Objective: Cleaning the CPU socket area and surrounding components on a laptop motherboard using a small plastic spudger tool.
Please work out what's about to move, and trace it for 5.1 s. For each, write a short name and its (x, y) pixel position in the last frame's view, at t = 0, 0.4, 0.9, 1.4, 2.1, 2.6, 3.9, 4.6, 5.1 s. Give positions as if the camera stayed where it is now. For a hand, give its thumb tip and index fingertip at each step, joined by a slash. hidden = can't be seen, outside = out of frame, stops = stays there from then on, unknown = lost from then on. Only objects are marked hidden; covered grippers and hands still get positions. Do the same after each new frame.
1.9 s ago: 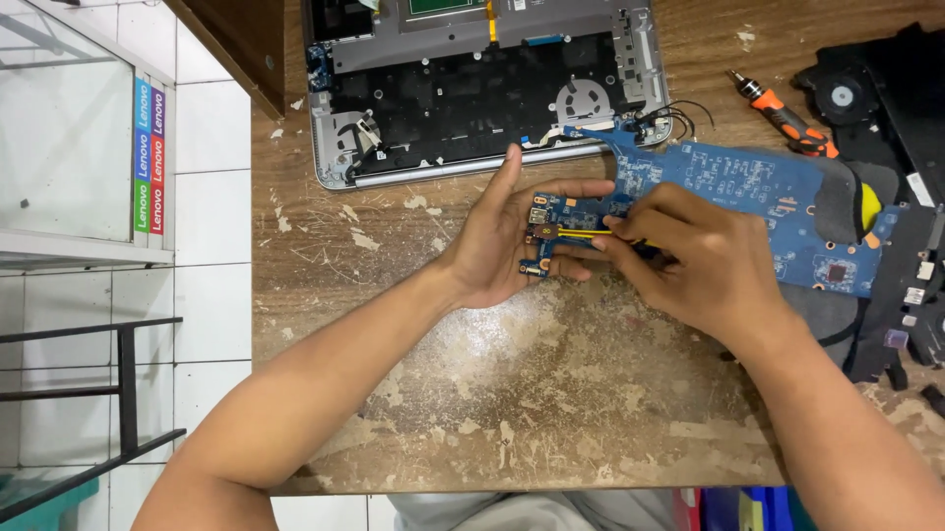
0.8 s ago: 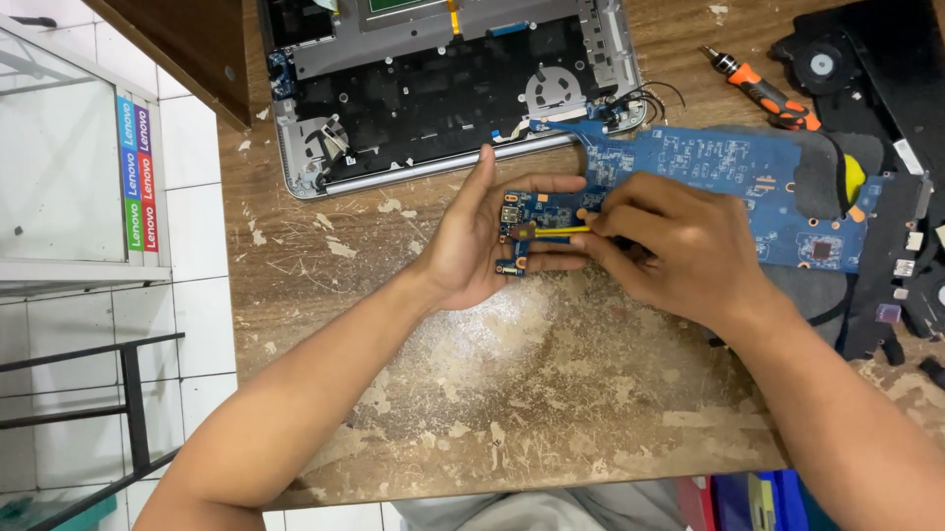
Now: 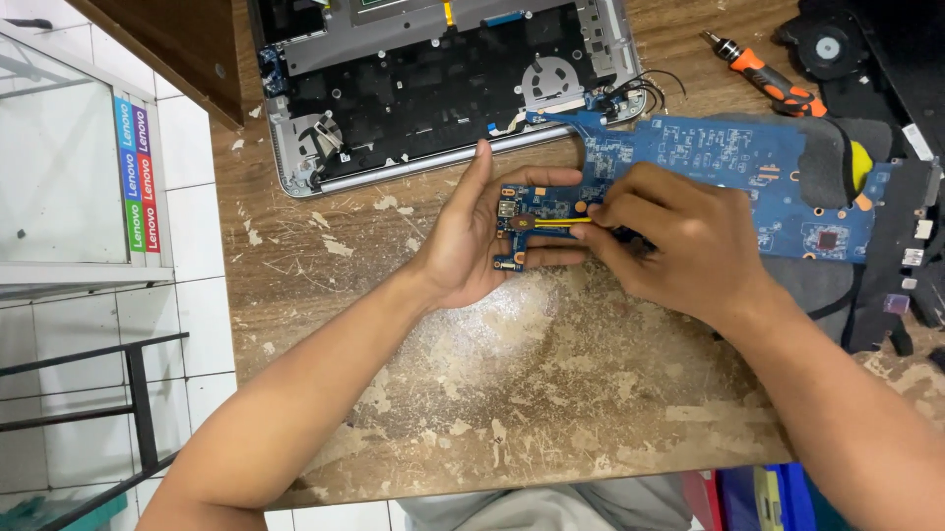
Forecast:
blue laptop motherboard: (697, 162) (698, 166) (697, 165) (699, 164) (703, 154) (712, 156) (705, 158) (724, 141) (710, 138)
small yellow-handled cleaning tool: (573, 221) (573, 243) (579, 225) (580, 229) (593, 218) (592, 224) (599, 230) (616, 195) (627, 214)
right hand: (582, 221)/(605, 226) (578, 237)/(600, 241) (583, 224)/(610, 229) (582, 236)/(602, 235) (593, 222)/(616, 223) (601, 219)/(616, 223) (601, 229)/(621, 227) (615, 202)/(636, 204) (628, 215)/(651, 213)

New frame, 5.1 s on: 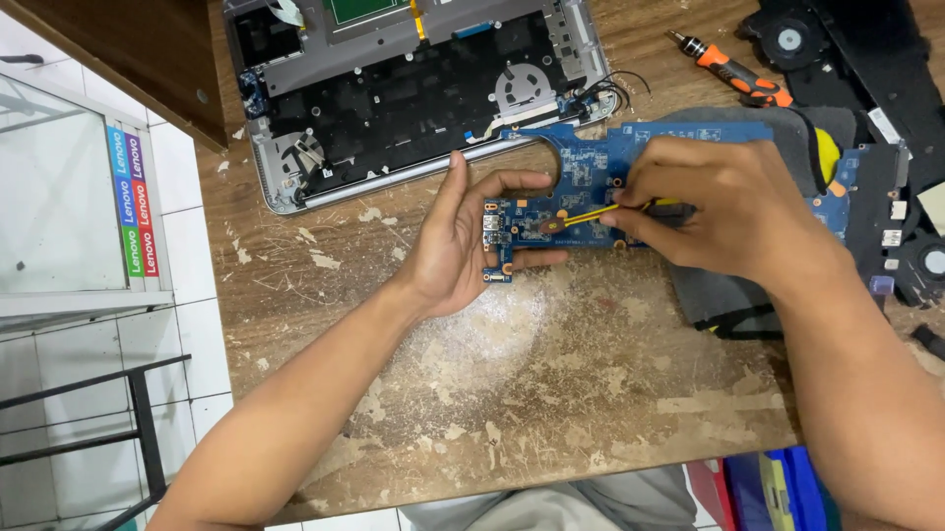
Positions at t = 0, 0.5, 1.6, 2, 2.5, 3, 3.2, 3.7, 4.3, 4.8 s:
blue laptop motherboard: (676, 134) (642, 146) (664, 156) (669, 155) (672, 153) (678, 146) (678, 151) (675, 153) (678, 132) (670, 143)
small yellow-handled cleaning tool: (604, 212) (605, 184) (568, 234) (568, 235) (571, 232) (579, 215) (570, 216) (565, 229) (591, 195) (580, 210)
right hand: (605, 213)/(627, 210) (604, 188)/(629, 190) (572, 230)/(593, 228) (570, 231)/(592, 230) (574, 227)/(595, 226) (580, 214)/(600, 220) (575, 212)/(593, 223) (572, 221)/(591, 228) (589, 201)/(610, 204) (585, 211)/(602, 215)

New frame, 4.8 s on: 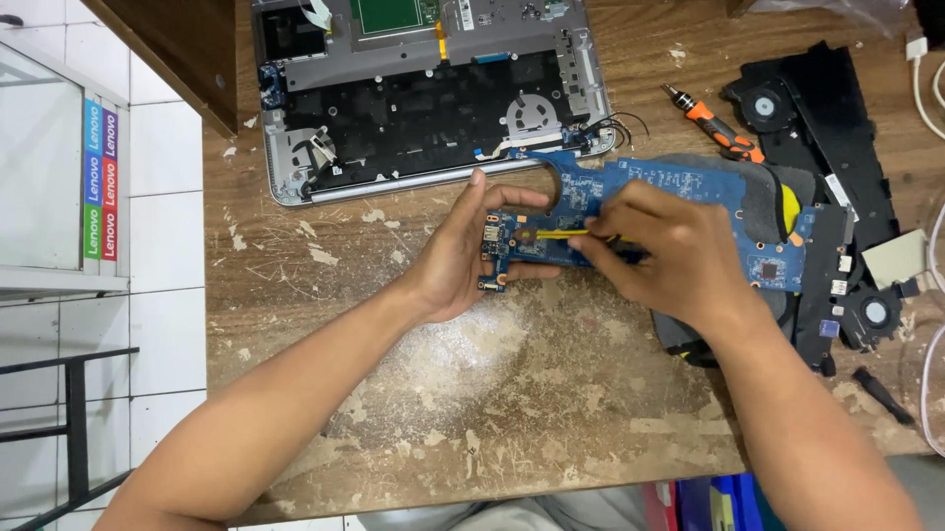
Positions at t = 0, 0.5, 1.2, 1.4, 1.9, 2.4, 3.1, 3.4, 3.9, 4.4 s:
blue laptop motherboard: (663, 181) (662, 187) (663, 190) (636, 183) (668, 183) (671, 180) (668, 179) (630, 189) (644, 175) (648, 176)
small yellow-handled cleaning tool: (576, 233) (570, 248) (569, 264) (588, 234) (591, 251) (594, 245) (577, 233) (608, 234) (597, 238) (596, 241)
left hand: (468, 171)/(541, 195) (482, 181)/(553, 208) (487, 185)/(553, 206) (492, 187)/(549, 212) (489, 184)/(548, 209) stops
right hand: (581, 234)/(596, 240) (577, 242)/(591, 251) (573, 255)/(590, 261) (588, 241)/(607, 237) (592, 253)/(610, 251) (594, 244)/(612, 245) (577, 236)/(598, 237) (607, 234)/(631, 235) (592, 238)/(614, 241) (595, 242)/(613, 241)

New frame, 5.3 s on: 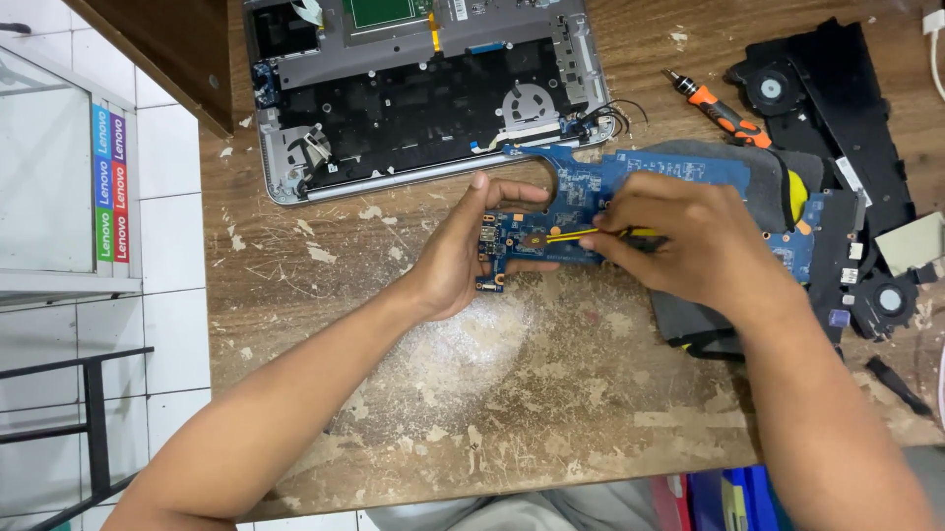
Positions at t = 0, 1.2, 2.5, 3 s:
small yellow-handled cleaning tool: (588, 233) (569, 239) (583, 237) (589, 240)
right hand: (587, 237)/(606, 235) (568, 243)/(589, 237) (581, 236)/(601, 236) (589, 242)/(607, 239)

